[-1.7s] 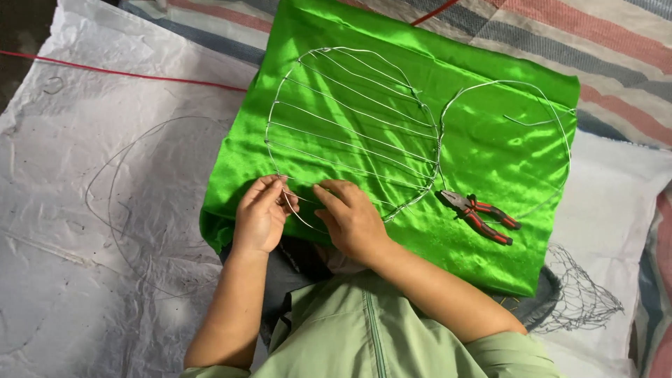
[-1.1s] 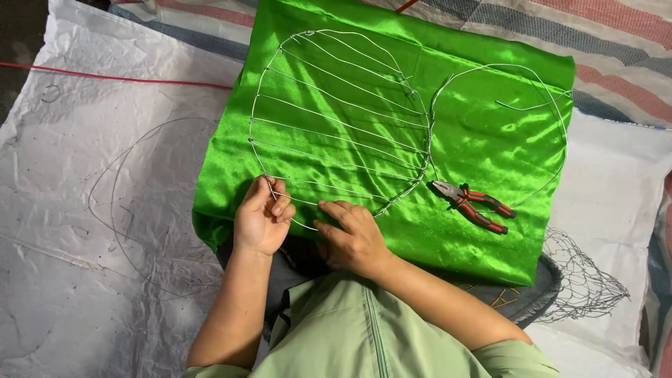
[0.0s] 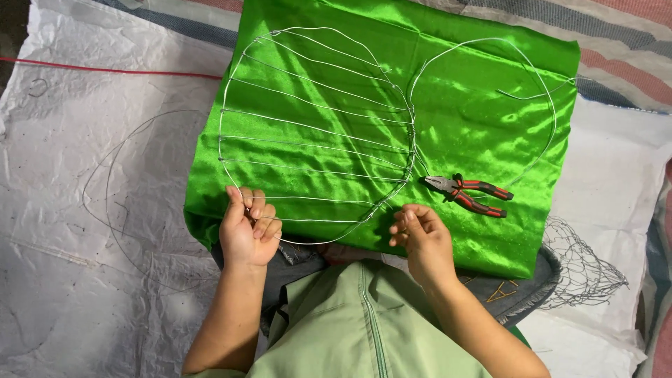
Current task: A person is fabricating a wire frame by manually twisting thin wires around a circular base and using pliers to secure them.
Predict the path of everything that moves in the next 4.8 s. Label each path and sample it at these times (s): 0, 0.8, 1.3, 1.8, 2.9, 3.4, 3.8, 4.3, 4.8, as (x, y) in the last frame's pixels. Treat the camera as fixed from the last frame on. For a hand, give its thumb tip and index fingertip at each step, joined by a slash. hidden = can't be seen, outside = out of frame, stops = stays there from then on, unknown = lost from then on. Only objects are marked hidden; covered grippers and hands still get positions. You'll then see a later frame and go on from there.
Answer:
round wire frame with crossbars: (316, 134) (316, 138) (323, 131) (319, 131) (305, 126) (304, 131) (310, 137) (308, 134) (341, 145)
red and black pliers: (466, 192) (466, 192) (466, 192) (466, 192) (449, 187) (444, 192) (438, 192) (447, 196) (467, 193)
left hand: (224, 188)/(246, 206) (217, 180)/(238, 198) (328, 213)/(308, 196) (361, 203)/(360, 209) (353, 199)/(349, 212) (351, 199)/(351, 206) (358, 200)/(357, 202) (352, 200)/(351, 198) (363, 228)/(367, 224)
right hand: (409, 212)/(404, 207) (391, 211)/(377, 206) (379, 201)/(380, 198) (386, 197)/(379, 193) (431, 195)/(452, 172) (420, 196)/(428, 175) (416, 196)/(419, 177) (423, 204)/(428, 184) (395, 216)/(384, 199)

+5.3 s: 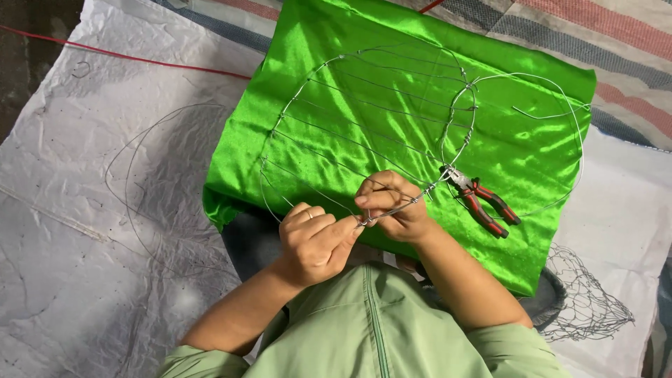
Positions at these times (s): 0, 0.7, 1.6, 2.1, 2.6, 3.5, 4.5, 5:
round wire frame with crossbars: (368, 136) (360, 137) (354, 138) (355, 138) (355, 135) (334, 140) (340, 159) (348, 180)
left hand: (357, 223)/(361, 220) (376, 210)/(387, 205) (382, 210)/(383, 212) (384, 213)/(384, 211) (386, 214)/(384, 210) (444, 182)/(437, 181) (442, 130)/(431, 143) (444, 135)/(431, 143)
right hand: (367, 216)/(358, 203) (394, 208)/(393, 220) (402, 204)/(400, 201) (398, 204)/(399, 203) (401, 205)/(399, 195) (418, 209)/(416, 214) (439, 166)/(438, 165) (437, 165)/(440, 157)

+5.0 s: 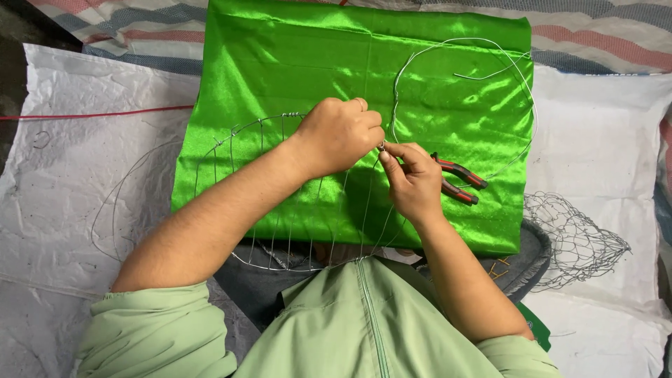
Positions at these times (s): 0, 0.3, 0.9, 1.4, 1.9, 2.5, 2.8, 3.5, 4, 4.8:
round wire frame with crossbars: (299, 191) (303, 200) (306, 202) (313, 205) (313, 204) (317, 211) (318, 205) (310, 203) (306, 204) (305, 216)
left hand: (377, 126)/(367, 136) (370, 138)/(372, 145) (378, 148)/(365, 154) (363, 165)/(368, 149) (388, 145)/(383, 141) (380, 150)/(374, 163) (368, 149)/(364, 155) (402, 156)/(386, 145) (388, 182)/(379, 196) (390, 211)/(381, 230)
right hand: (381, 156)/(382, 147) (381, 156)/(381, 152) (386, 163)/(385, 166) (386, 169)/(384, 169) (392, 167)/(387, 164) (388, 165)/(391, 174) (388, 177)/(382, 166) (399, 165)/(394, 169) (393, 169)/(391, 172) (396, 189)/(393, 188)

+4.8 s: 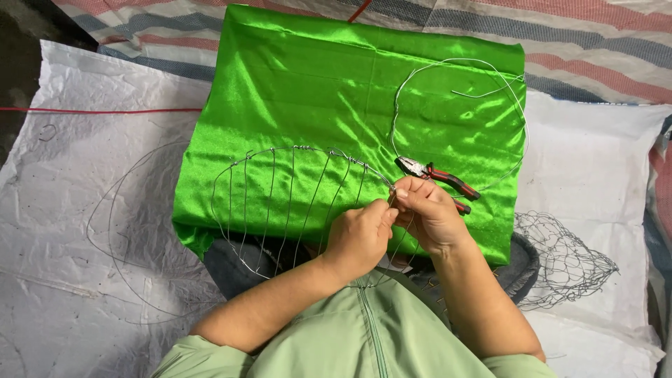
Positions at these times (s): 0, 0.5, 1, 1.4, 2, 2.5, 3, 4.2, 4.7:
round wire frame with crossbars: (310, 212) (310, 205) (296, 191) (298, 112) (306, 143) (298, 131) (299, 132) (311, 139) (317, 146)
left hand: (394, 210)/(384, 229) (396, 212)/(393, 236) (403, 239)/(389, 248) (379, 184)/(361, 171) (363, 179)/(346, 190) (362, 182)/(345, 194) (360, 184)/(352, 193) (342, 179)/(367, 182) (213, 184)/(209, 175)
right hand: (400, 191)/(397, 191) (409, 202)/(400, 203) (418, 238)/(413, 233) (396, 186)/(396, 177) (379, 184)/(381, 179) (375, 179)/(383, 179) (381, 174)/(380, 178) (399, 155)/(391, 162) (402, 157)/(393, 160)

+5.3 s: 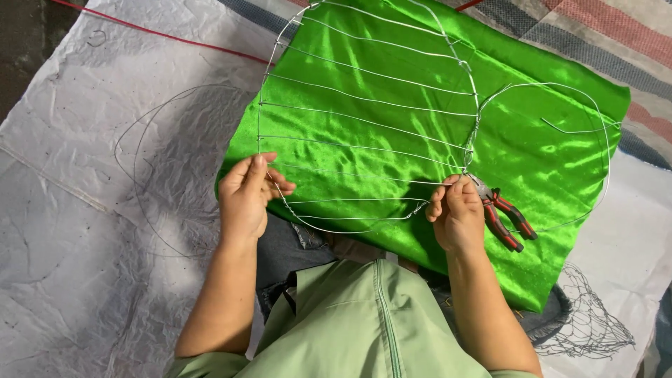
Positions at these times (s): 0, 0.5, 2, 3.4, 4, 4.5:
round wire frame with crossbars: (368, 113) (373, 116) (369, 145) (362, 141) (368, 139) (369, 136)
left hand: (258, 160)/(271, 155) (269, 164)/(279, 154) (319, 217)/(319, 209) (304, 198)/(309, 196) (317, 207)/(309, 192) (334, 226)/(315, 181)
right hand: (461, 181)/(450, 180) (468, 179)/(456, 174) (349, 241)/(344, 236) (378, 235)/(374, 231) (371, 231)/(369, 230) (328, 204)/(329, 208)

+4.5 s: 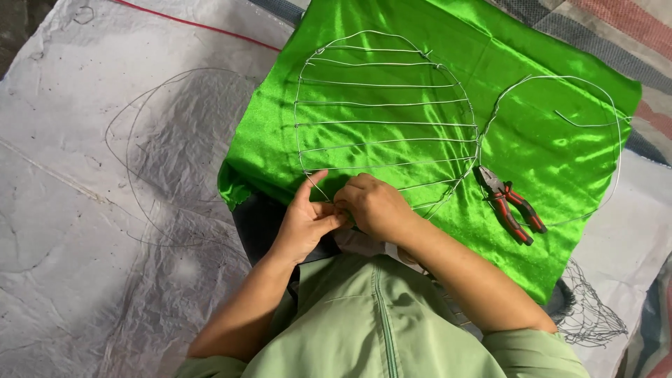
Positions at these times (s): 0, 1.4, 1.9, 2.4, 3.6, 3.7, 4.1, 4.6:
round wire frame with crossbars: (385, 128) (383, 124) (388, 129) (387, 125) (379, 111) (380, 104) (390, 110) (375, 145)
left hand: (345, 219)/(326, 173) (325, 184)/(318, 178) (326, 188)/(316, 173) (323, 183)/(312, 162) (295, 170)/(305, 175) (294, 176)/(302, 173) (304, 184)/(312, 180) (339, 151)/(317, 117)
right hand: (341, 197)/(342, 201) (333, 192)/(337, 194) (333, 190)/(337, 190) (343, 212)/(344, 203) (469, 156)/(465, 152) (481, 156)/(473, 156) (511, 149)/(503, 144) (495, 151)/(484, 145)

